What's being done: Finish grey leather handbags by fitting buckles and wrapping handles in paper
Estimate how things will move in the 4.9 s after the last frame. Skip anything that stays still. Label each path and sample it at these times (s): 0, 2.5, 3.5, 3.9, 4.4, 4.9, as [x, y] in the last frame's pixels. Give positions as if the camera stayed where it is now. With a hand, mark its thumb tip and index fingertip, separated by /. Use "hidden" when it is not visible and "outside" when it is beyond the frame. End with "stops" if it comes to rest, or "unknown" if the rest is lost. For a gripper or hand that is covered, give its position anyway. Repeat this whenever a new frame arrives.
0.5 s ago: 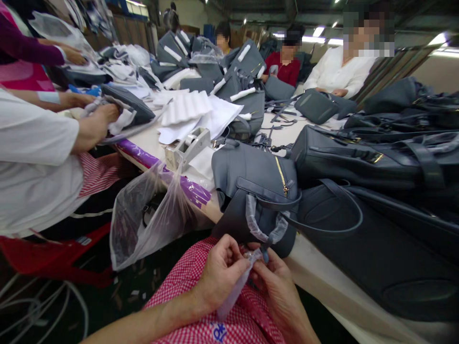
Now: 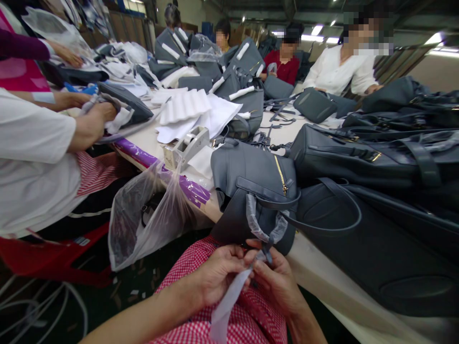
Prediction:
grey leather backpack: [255, 194] outside outside outside hidden hidden
grey leather backpack with gold buckle: [355, 158] [355, 158] [330, 148] [326, 146] [311, 145] [281, 144]
left hand: [254, 271]/[245, 259] outside [276, 186]/[282, 194] [274, 185]/[280, 190] [272, 150]/[259, 121] [278, 102]/[280, 99]
right hand: [255, 265]/[251, 245] outside [431, 159]/[390, 145] [411, 123]/[391, 131] unknown

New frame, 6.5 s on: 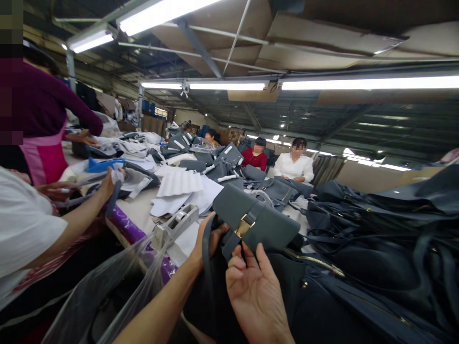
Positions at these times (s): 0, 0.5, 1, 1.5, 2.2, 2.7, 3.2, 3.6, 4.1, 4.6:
grey leather backpack with gold buckle: [240, 263] [242, 263] [253, 262] [254, 264] [253, 266] [254, 266] [252, 267] [252, 271] stops
left hand: [227, 226]/[225, 224] [214, 219]/[214, 207] [247, 242]/[253, 234] [245, 247]/[258, 235] [243, 246]/[251, 237] [242, 246]/[249, 252] [238, 241]/[246, 249] [245, 255]/[250, 265] [248, 256]/[251, 255] [253, 246]/[252, 257]
right hand: [254, 241]/[247, 243] [254, 232]/[254, 227] [261, 236]/[249, 231] [260, 240]/[248, 235] [258, 243]/[246, 238] [258, 245]/[245, 241] [256, 248]/[242, 243] [257, 247]/[244, 243] [259, 251]/[246, 247] [261, 250]/[244, 248]

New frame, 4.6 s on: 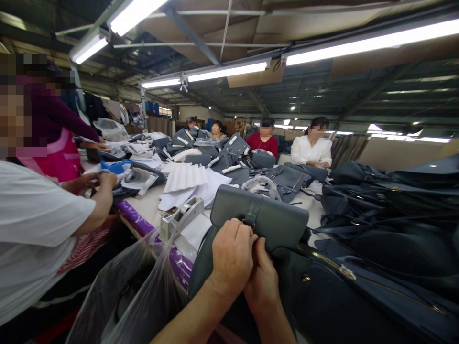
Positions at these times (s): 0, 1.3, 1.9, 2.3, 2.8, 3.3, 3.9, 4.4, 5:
grey leather backpack with gold buckle: [250, 260] [240, 252] [241, 252] [241, 252] [241, 250] [242, 255] [243, 258] [235, 255] [243, 251]
left hand: [251, 233]/[250, 244] [308, 251]/[323, 264] [317, 258]/[334, 271] [315, 260]/[330, 274] [314, 252]/[326, 263] [310, 264]/[330, 258] [207, 251]/[210, 248] [242, 204]/[252, 198] [217, 214]/[223, 210]

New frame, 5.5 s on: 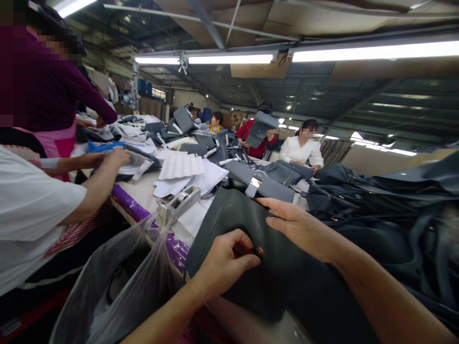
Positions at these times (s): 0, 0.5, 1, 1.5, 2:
left hand: [257, 261]/[252, 254] [264, 279]/[259, 287] [255, 260]/[254, 270] [283, 341]/outside [226, 228]/[230, 215]
right hand: [265, 220]/[250, 199] [267, 221]/[252, 200] [269, 226]/[252, 204] [271, 222]/[256, 203] [273, 235]/[253, 210]

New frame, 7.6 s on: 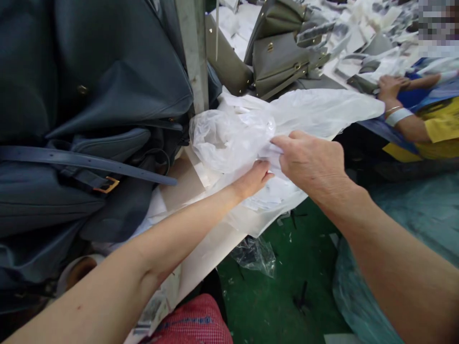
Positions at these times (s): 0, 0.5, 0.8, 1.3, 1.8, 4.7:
bunch of white wrapping paper: [273, 167] [273, 176] [273, 174] [236, 199] [201, 233] [99, 313]
left hand: [270, 177]/[269, 173] [257, 197]/[264, 195] [247, 195]/[252, 196] [212, 196]/[216, 196] [166, 250]/[172, 244] outside/[82, 324]
right hand: [286, 152]/[277, 150] [287, 155]/[279, 154] [287, 153]/[280, 154] [264, 168]/[256, 163] [234, 201]/[228, 194] [108, 319]/[114, 293]

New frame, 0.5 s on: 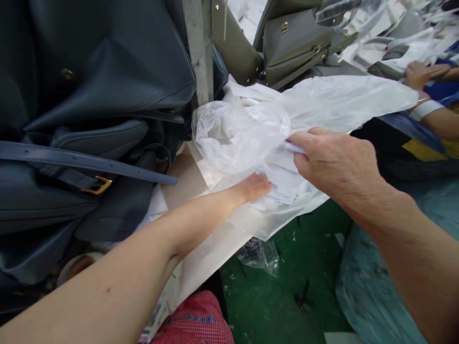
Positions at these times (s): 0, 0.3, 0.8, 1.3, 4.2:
translucent white plastic bag: [262, 148] [262, 148] [272, 155] stops
bunch of white wrapping paper: [283, 174] [284, 172] [242, 200] [203, 236] [99, 313]
left hand: [264, 196]/[271, 195] [254, 195]/[259, 195] [215, 196]/[220, 196] [164, 259]/[171, 250] outside/[83, 322]
right hand: [303, 151]/[293, 150] [304, 148]/[294, 150] [275, 166]/[266, 160] [239, 201]/[232, 193] [106, 322]/[113, 293]

